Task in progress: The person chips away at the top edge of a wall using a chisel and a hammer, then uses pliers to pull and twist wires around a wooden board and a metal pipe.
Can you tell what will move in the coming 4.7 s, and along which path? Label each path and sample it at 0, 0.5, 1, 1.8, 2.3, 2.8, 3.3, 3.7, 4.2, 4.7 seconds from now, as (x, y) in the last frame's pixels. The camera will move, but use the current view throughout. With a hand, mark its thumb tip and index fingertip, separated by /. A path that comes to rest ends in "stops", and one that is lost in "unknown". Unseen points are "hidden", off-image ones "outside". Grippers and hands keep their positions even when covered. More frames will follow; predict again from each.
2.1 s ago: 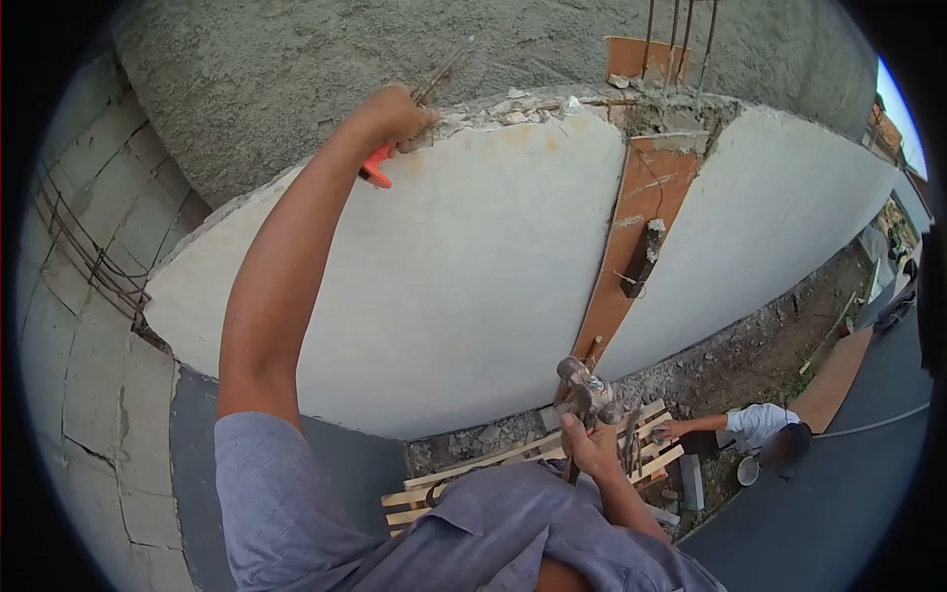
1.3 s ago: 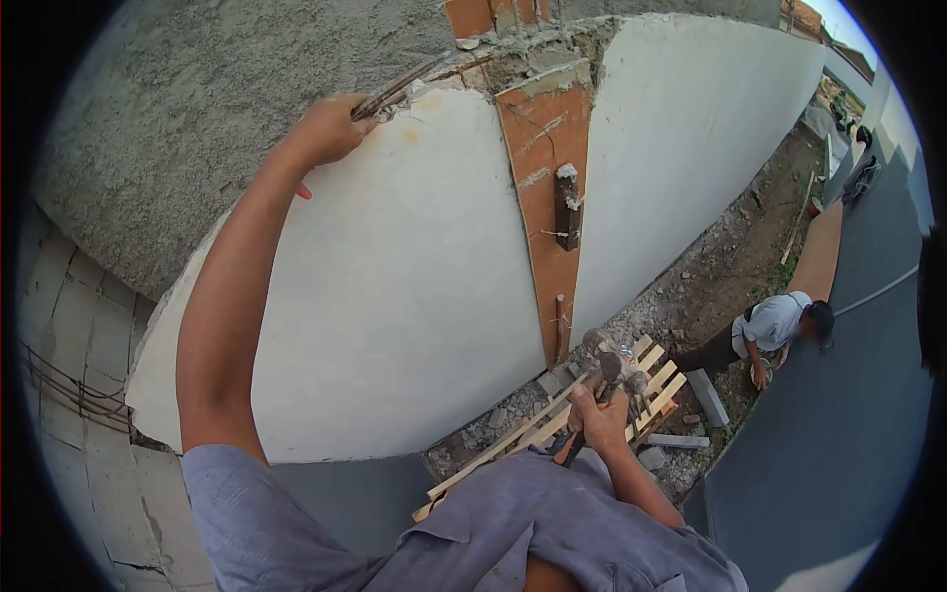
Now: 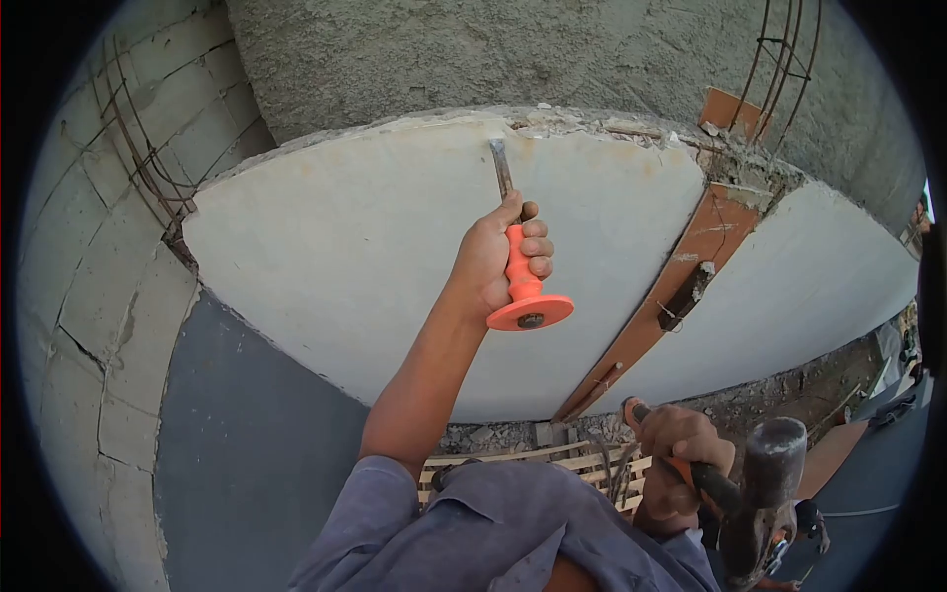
chisel with orange handle: (515, 237) (520, 232) (524, 227) (545, 222) (519, 278) (459, 236) (460, 231) (479, 215) (483, 211) (505, 231)
ball-peen hammer with black and orange handle: (716, 482) (698, 544) (667, 518) (658, 468) (632, 401) (651, 404) (652, 530) (579, 408) (613, 428) (657, 439)
right hand: (676, 513)/(680, 446) (649, 563)/(685, 517) (614, 497)/(637, 478) (594, 454)/(601, 429) (596, 416)/(599, 397) (626, 422)/(613, 398) (617, 566)/(621, 488) (536, 429)/(544, 414) (547, 436)/(551, 423) (618, 458)/(612, 411)

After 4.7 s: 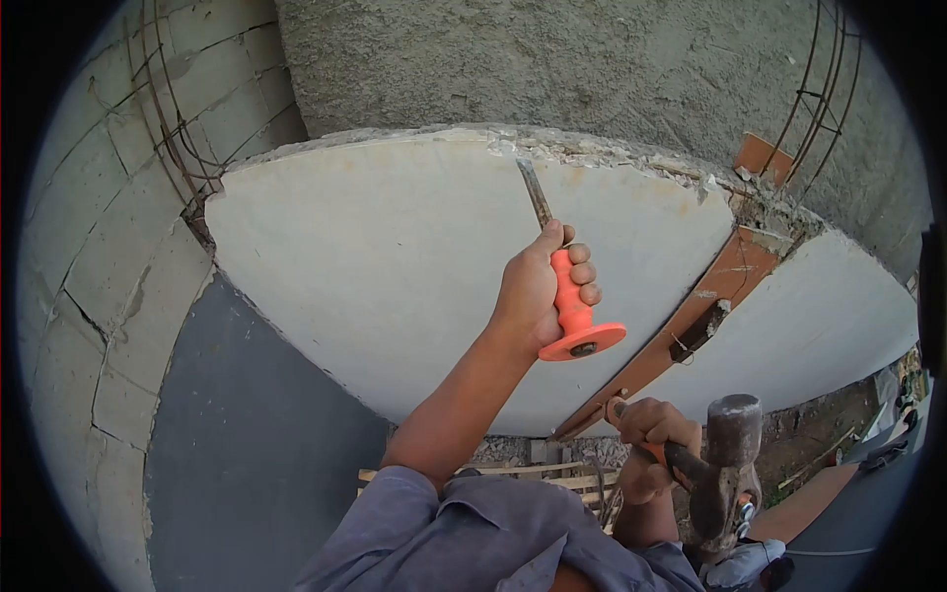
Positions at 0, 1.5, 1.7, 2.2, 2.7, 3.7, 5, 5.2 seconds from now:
chisel with orange handle: (561, 259) (556, 247) (559, 245) (560, 251) (547, 240) (405, 491) (403, 277) (430, 261)
ball-peen hammer with black and orange handle: (688, 466) (631, 402) (659, 519) (624, 391) (627, 433) (618, 462) (458, 468) (485, 467)
left hand: (553, 223)/(568, 234) (548, 210)/(559, 222) (549, 208)/(562, 220) (554, 214)/(565, 226) (541, 203)/(555, 215) (404, 471)/(407, 478) (408, 245)/(428, 268) (438, 225)/(453, 244)
right hand: (656, 482)/(648, 439) (598, 422)/(603, 419) (614, 473)/(606, 461) (602, 427)/(603, 427) (591, 438)/(591, 428) (606, 470)/(614, 474) (437, 472)/(440, 483) (457, 475)/(460, 471)

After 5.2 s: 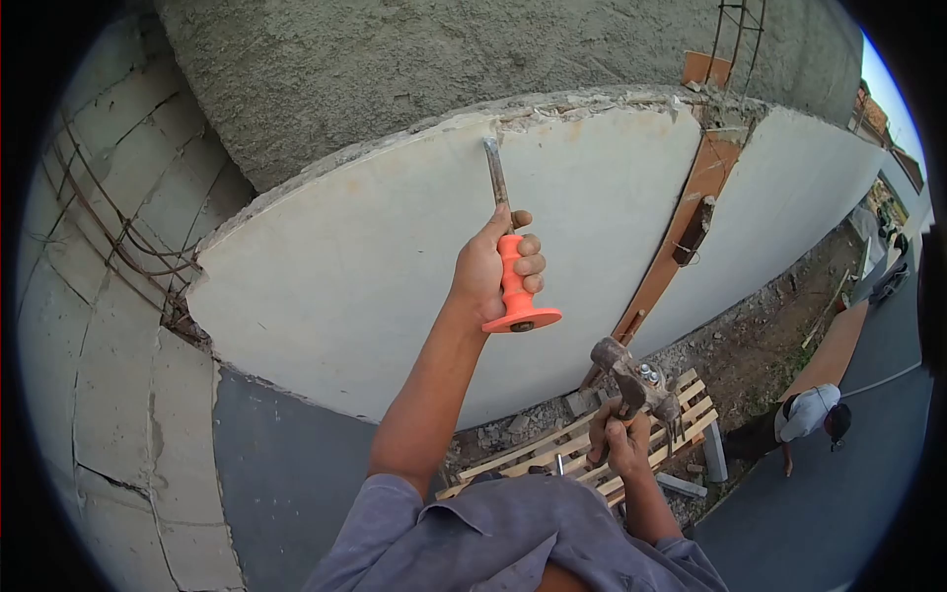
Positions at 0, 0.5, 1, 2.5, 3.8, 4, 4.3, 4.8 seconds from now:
chisel with orange handle: (507, 243) (501, 233) (518, 219) (520, 228) (468, 237) (471, 232) (470, 235) (470, 244)
ball-peen hammer with black and orange handle: (626, 406) (656, 419) (669, 576) (621, 455) (630, 535) (570, 442) (599, 558) (572, 459)
left hand: (502, 206)/(525, 219) (491, 192)/(512, 203) (498, 181)/(517, 190) (507, 194)/(524, 207) (448, 202)/(462, 213) (449, 199)/(465, 211) (451, 202)/(466, 216) (451, 209)/(470, 223)
right hand: (613, 423)/(599, 425) (629, 445)/(614, 407) outside/(665, 547) (573, 396)/(574, 402) (597, 491)/(583, 483) (523, 396)/(527, 419) (559, 501)/(551, 492) (527, 401)/(527, 417)

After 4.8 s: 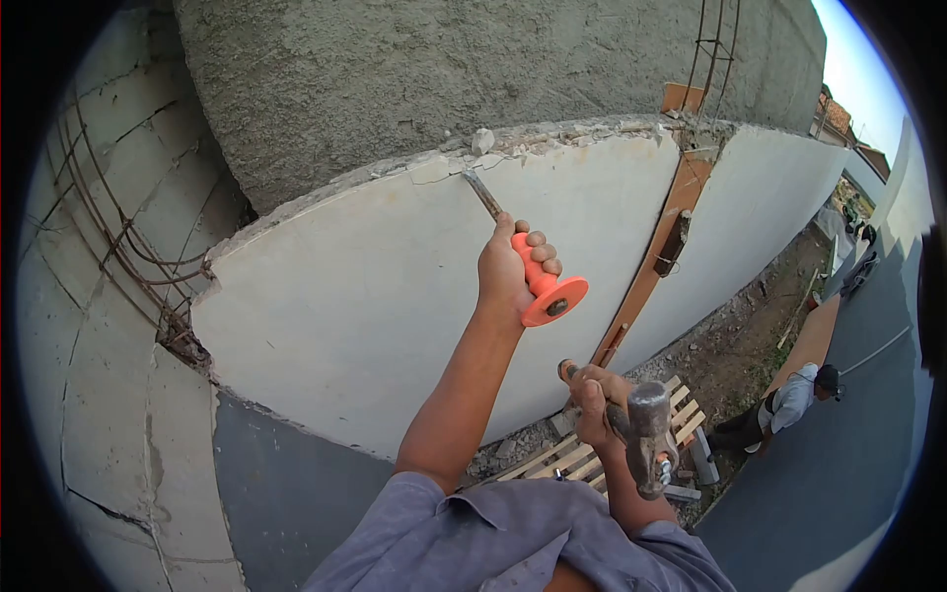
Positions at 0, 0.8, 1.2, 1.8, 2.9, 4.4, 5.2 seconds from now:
chisel with orange handle: (519, 246) (518, 247) (499, 376) (395, 461) (431, 466) (678, 228) (703, 179)
ball-peen hammer with black and orange handle: (624, 423) (594, 412) (534, 400) (445, 463) (478, 450) (771, 326) (802, 333)
left hand: (502, 216)/(520, 228) (524, 222)/(535, 242) (476, 349)/(520, 366) (395, 458)/(405, 455) (427, 445)/(432, 449) (677, 198)/(686, 218) (693, 160)/(706, 170)
right hand: (580, 378)/(577, 395) (555, 387)/(567, 400) (534, 420)/(546, 406) (466, 100)/(499, 84) (607, 139)/(606, 135) (767, 327)/(754, 315) (799, 336)/(788, 321)

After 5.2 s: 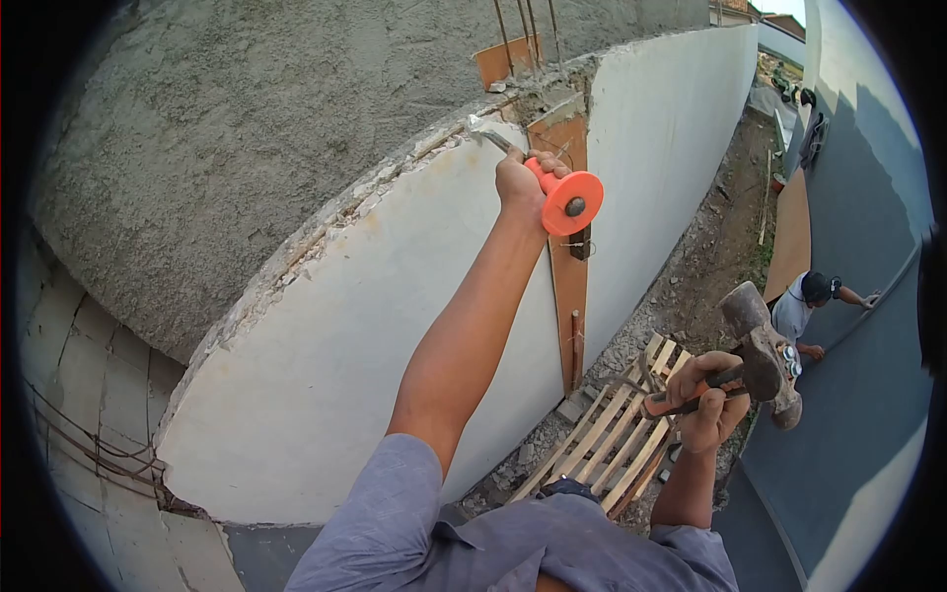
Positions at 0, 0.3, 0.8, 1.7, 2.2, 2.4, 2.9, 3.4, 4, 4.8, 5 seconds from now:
chisel with orange handle: (534, 169) (545, 154) (552, 162) (409, 414) (267, 458) (261, 457) (260, 455) (249, 442) (246, 471) (235, 463) (235, 460)
ball-peen hammer with black and orange handle: (729, 379) (752, 359) (737, 340) (523, 325) (332, 455) (340, 506) outside (370, 526) (474, 553) (409, 558) (366, 582)
left hand: (513, 149)/(531, 157) (524, 140)/(540, 143) (522, 142)/(544, 149) (404, 398)/(427, 421) (247, 434)/(266, 450) (239, 431)/(254, 447) (238, 428)/(248, 445) (225, 420)/(235, 433) (221, 447)/(234, 461) (211, 438)/(217, 453) (211, 437)/(218, 451)
right hand: (719, 396)/(705, 358) (792, 388)/(770, 336) (762, 333)/(731, 314) (511, 332)/(510, 335) (324, 480)/(338, 454) (334, 535)/(351, 502) outside/(377, 578) (380, 550)/(383, 550) (432, 545)/(436, 535) (388, 560)/(397, 553) (336, 570)/(355, 560)

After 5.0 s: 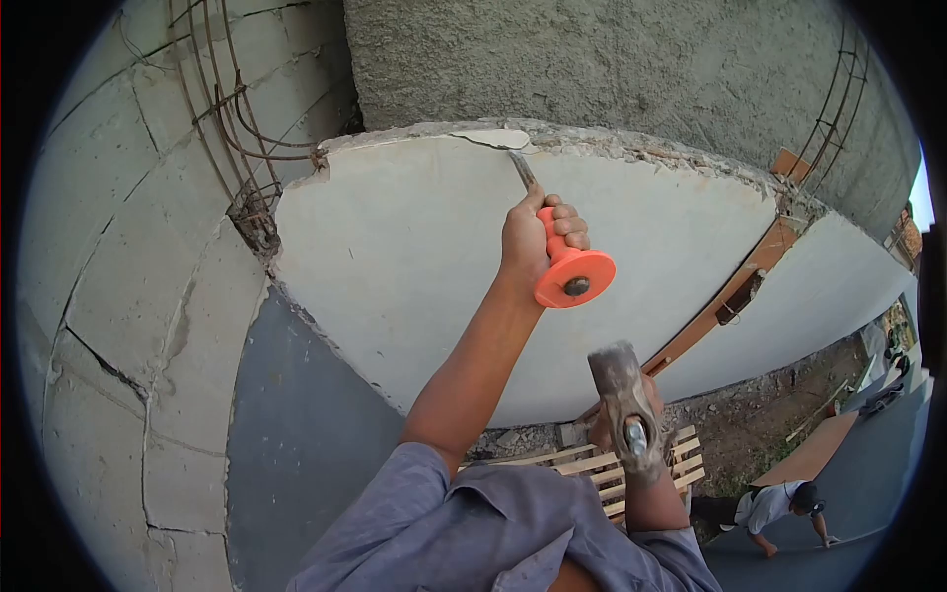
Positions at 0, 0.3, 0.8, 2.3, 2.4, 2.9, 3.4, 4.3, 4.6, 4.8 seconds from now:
chisel with orange handle: (549, 223) (520, 241) (494, 232) (478, 236) (476, 235) (477, 234) (459, 224) (440, 228) (444, 235) (430, 241)
ball-peen hammer with black and orange handle: (623, 417) (638, 374) (681, 475) (631, 408) (647, 425) (585, 388) (543, 355) (589, 437) (540, 355) (559, 393)
left hand: (535, 185)/(549, 200) (506, 200)/(524, 221) (485, 193)/(497, 208) (469, 197)/(481, 214) (466, 194)/(478, 211) (464, 194)/(478, 209) (444, 188)/(457, 200) (428, 192)/(439, 206) (434, 202)/(448, 219) (415, 203)/(429, 219)
right hand: (605, 390)/(614, 392) (617, 384)/(612, 392) (633, 467)/(638, 446) (599, 421)/(601, 396) (605, 424)/(615, 410) (564, 401)/(571, 383) (533, 381)/(547, 369) (537, 411)/(544, 403) (520, 380)/(530, 359) (530, 407)/(536, 396)

